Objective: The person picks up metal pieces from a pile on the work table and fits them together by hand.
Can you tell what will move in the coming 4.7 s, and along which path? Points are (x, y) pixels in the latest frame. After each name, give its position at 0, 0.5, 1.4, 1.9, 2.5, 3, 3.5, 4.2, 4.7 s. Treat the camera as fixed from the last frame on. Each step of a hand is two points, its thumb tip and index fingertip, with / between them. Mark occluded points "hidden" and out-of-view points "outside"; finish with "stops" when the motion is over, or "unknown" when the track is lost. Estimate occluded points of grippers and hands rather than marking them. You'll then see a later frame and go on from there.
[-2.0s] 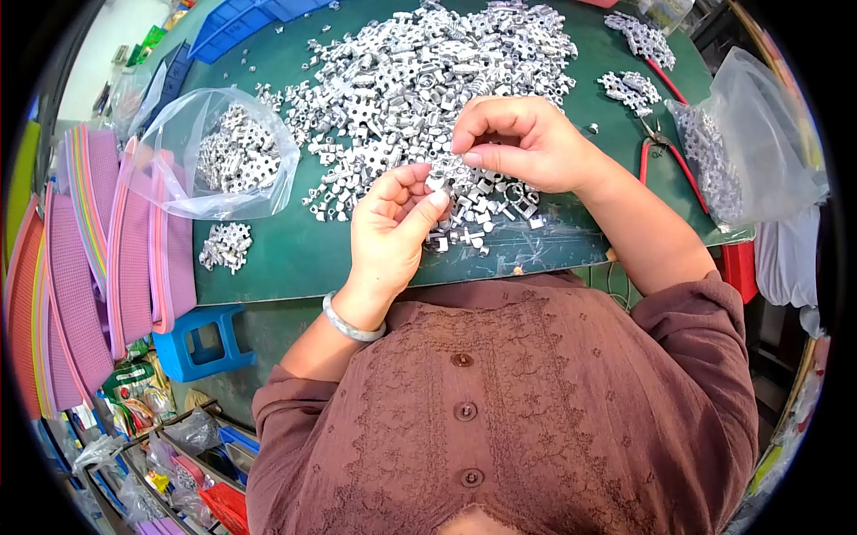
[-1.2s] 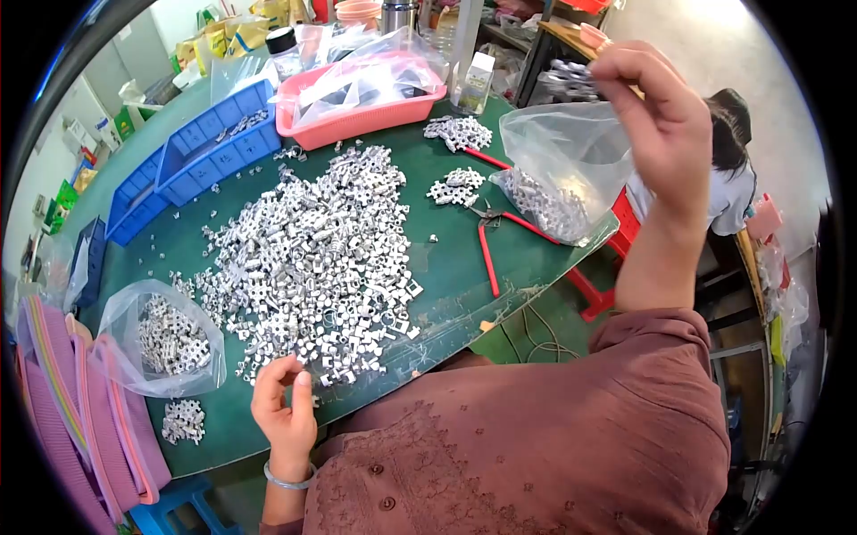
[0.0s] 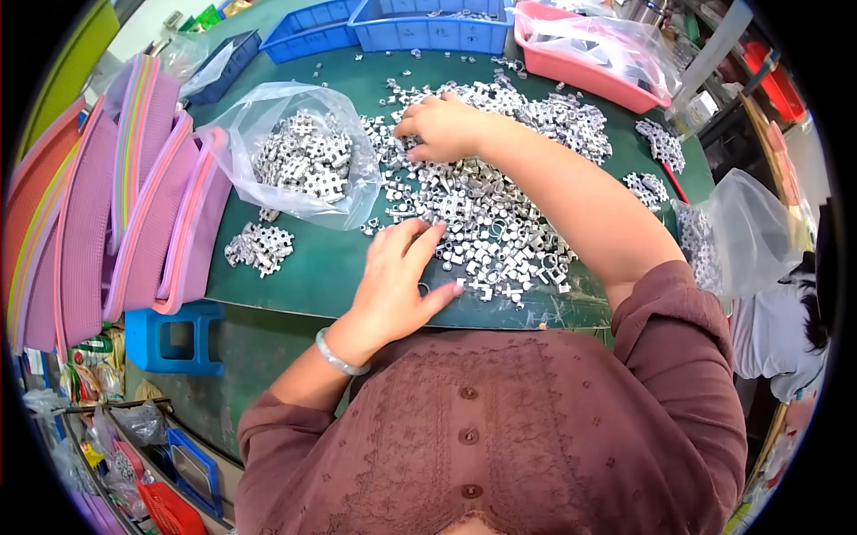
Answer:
silver metal casting: hidden hidden (506, 177) (507, 180) (506, 187) (505, 186) (519, 181) (526, 189) (526, 189)
left hand: (446, 277)/(439, 228) (441, 275)/(440, 240) (494, 190)/(506, 165) (489, 193)/(492, 178) (492, 205)/(490, 190) (491, 201)/(492, 187) (509, 196)/(506, 184) (520, 210)/(515, 193) (518, 211)/(513, 192)
right hand: (417, 156)/(403, 134) (454, 173)/(439, 163) (518, 188)/(517, 166) (529, 182)/(518, 174) (529, 177)/(521, 182) (529, 168)/(520, 182) (549, 161)/(534, 174) (548, 167)/(538, 176) (547, 172)/(537, 177)

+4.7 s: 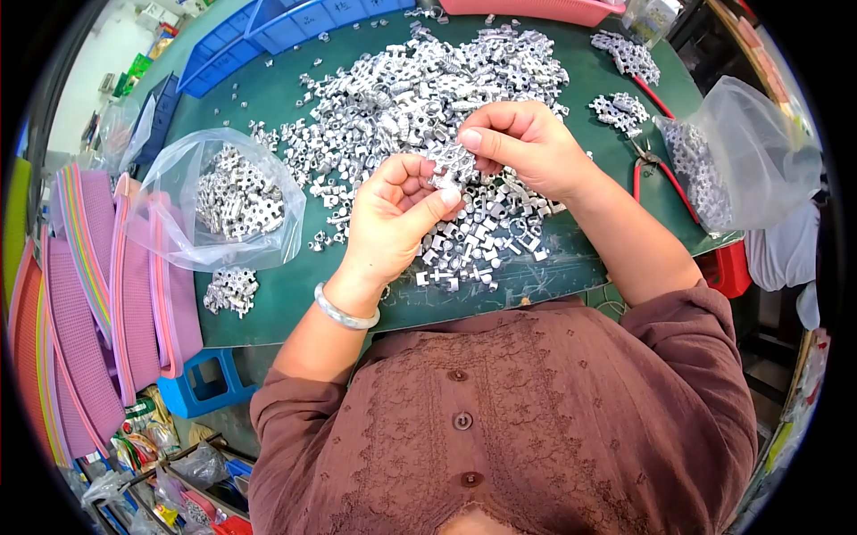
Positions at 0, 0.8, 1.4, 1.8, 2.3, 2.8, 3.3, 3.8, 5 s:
silver metal casting: (451, 165) (450, 168) (454, 160) (448, 160) (445, 158) (443, 169) (221, 192) hidden hidden
left hand: (450, 193)/(440, 171) (438, 195)/(430, 176) (447, 192)/(430, 154) (443, 193)/(421, 150) (447, 190)/(431, 163) (444, 193)/(432, 173) (245, 208)/(214, 202) (245, 197)/(229, 179) (222, 198)/(214, 196)
right hand: (470, 138)/(462, 146) (472, 142)/(458, 145) (478, 134)/(458, 131) (476, 140)/(453, 131) (476, 147)/(454, 130) (474, 162)/(453, 135) (464, 162)/(454, 154) (459, 197)/(449, 180) (455, 196)/(449, 182)

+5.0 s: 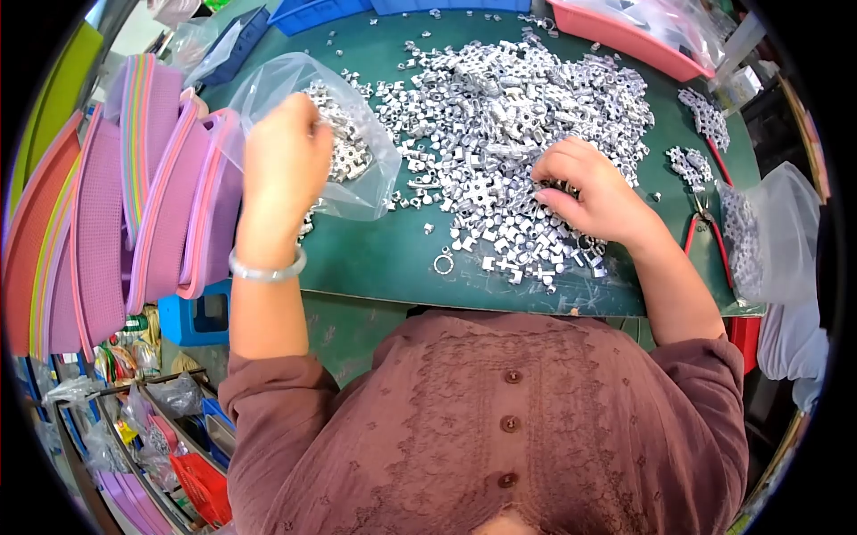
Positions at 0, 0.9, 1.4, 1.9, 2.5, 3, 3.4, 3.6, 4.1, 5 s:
left hand: (320, 124)/(311, 120) (526, 212)/(518, 201) (533, 217)/(525, 204) (535, 219)/(525, 205) (512, 196)/(534, 206) (514, 201)/(542, 214) (512, 205)/(540, 214) stops
right hand: (548, 194)/(547, 179) (563, 173)/(551, 171) (561, 175)/(550, 172) (562, 176)/(548, 175) (557, 169)/(557, 178) (563, 165)/(558, 181) (562, 167)/(552, 177) stops

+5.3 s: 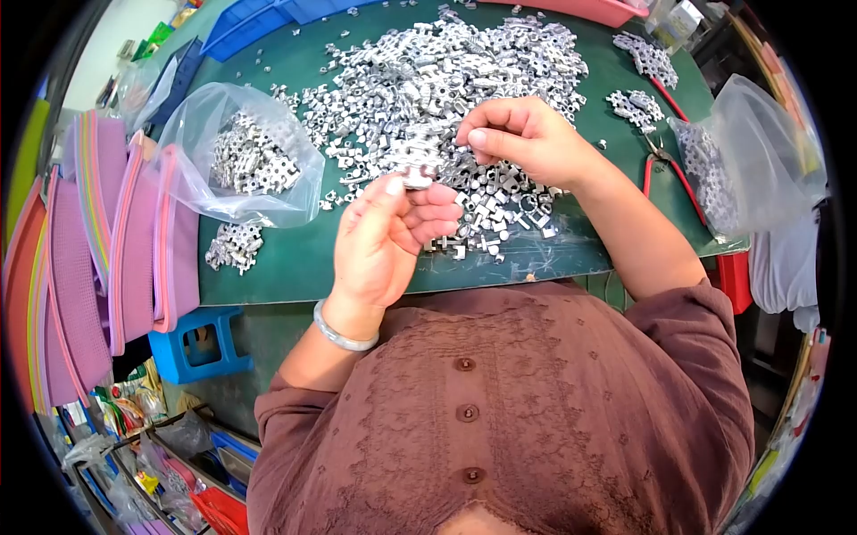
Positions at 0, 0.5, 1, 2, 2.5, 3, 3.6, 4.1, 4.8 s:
silver metal casting: hidden hidden (446, 173) (436, 145) (433, 149) (460, 168) (462, 168) (456, 168) (451, 167)
left hand: (390, 180)/(421, 176) (204, 166)/(238, 143) (439, 197)/(437, 174) (445, 180)/(440, 170) (433, 174)/(434, 166) (456, 192)/(457, 182) (451, 187)/(458, 179) (457, 197)/(453, 179) (447, 196)/(434, 180)
right hand: (472, 137)/(460, 140) (472, 168)/(459, 151) (469, 176)/(450, 147) (457, 149)/(455, 145) (465, 133)/(454, 144) (471, 131)/(456, 140) (470, 138)/(460, 140) (472, 145)/(463, 142) (472, 146)/(464, 143)

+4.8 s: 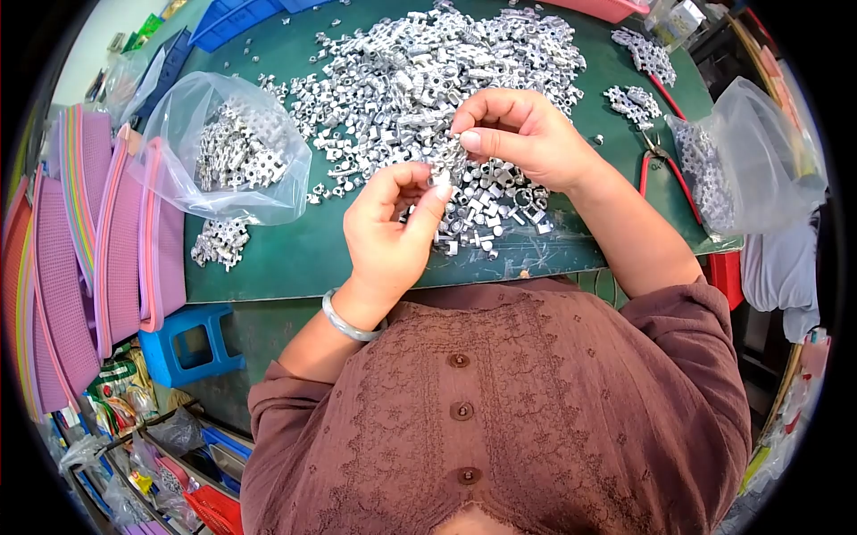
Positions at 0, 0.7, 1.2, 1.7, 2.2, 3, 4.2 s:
silver metal casting: (446, 160) (453, 165) (450, 159) (447, 161) (447, 161) (436, 164) (233, 156)
left hand: (440, 191)/(427, 174) (430, 178)/(443, 164) (416, 170)/(442, 170) (414, 172)/(446, 178) (416, 173)/(449, 179) (444, 189)/(413, 160) (259, 148)/(231, 134)
right hand: (468, 139)/(459, 135) (466, 135)/(463, 139) (466, 132)/(465, 139) (465, 126)/(463, 139) (467, 128)/(463, 139) (467, 142)/(455, 144) (429, 97)/(415, 65)

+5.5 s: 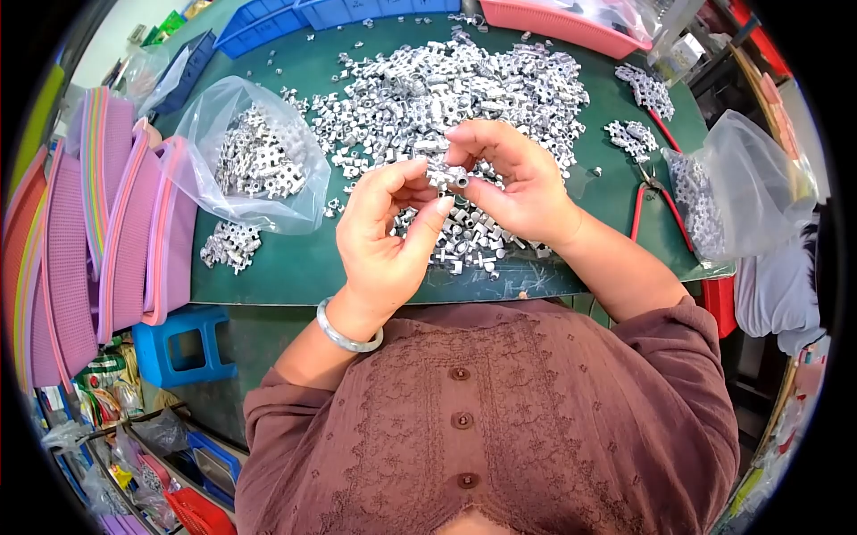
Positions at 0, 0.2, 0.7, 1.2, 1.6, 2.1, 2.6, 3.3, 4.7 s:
silver metal casting: (446, 175) (433, 179) (450, 178) (463, 192) (463, 194) (463, 193) (461, 191) (459, 193) (452, 187)
left hand: (443, 206)/(423, 164) (446, 202)/(414, 161) (450, 207)/(425, 149) (461, 216)/(440, 159) (459, 222)/(440, 161) (459, 223)/(442, 165) (456, 222)/(439, 167) (454, 223)/(437, 168) (439, 208)/(456, 197)
right hand: (467, 183)/(453, 140) (468, 182)/(443, 156) (466, 148)/(448, 145) (466, 162)/(450, 163) (467, 163)/(453, 163) stops

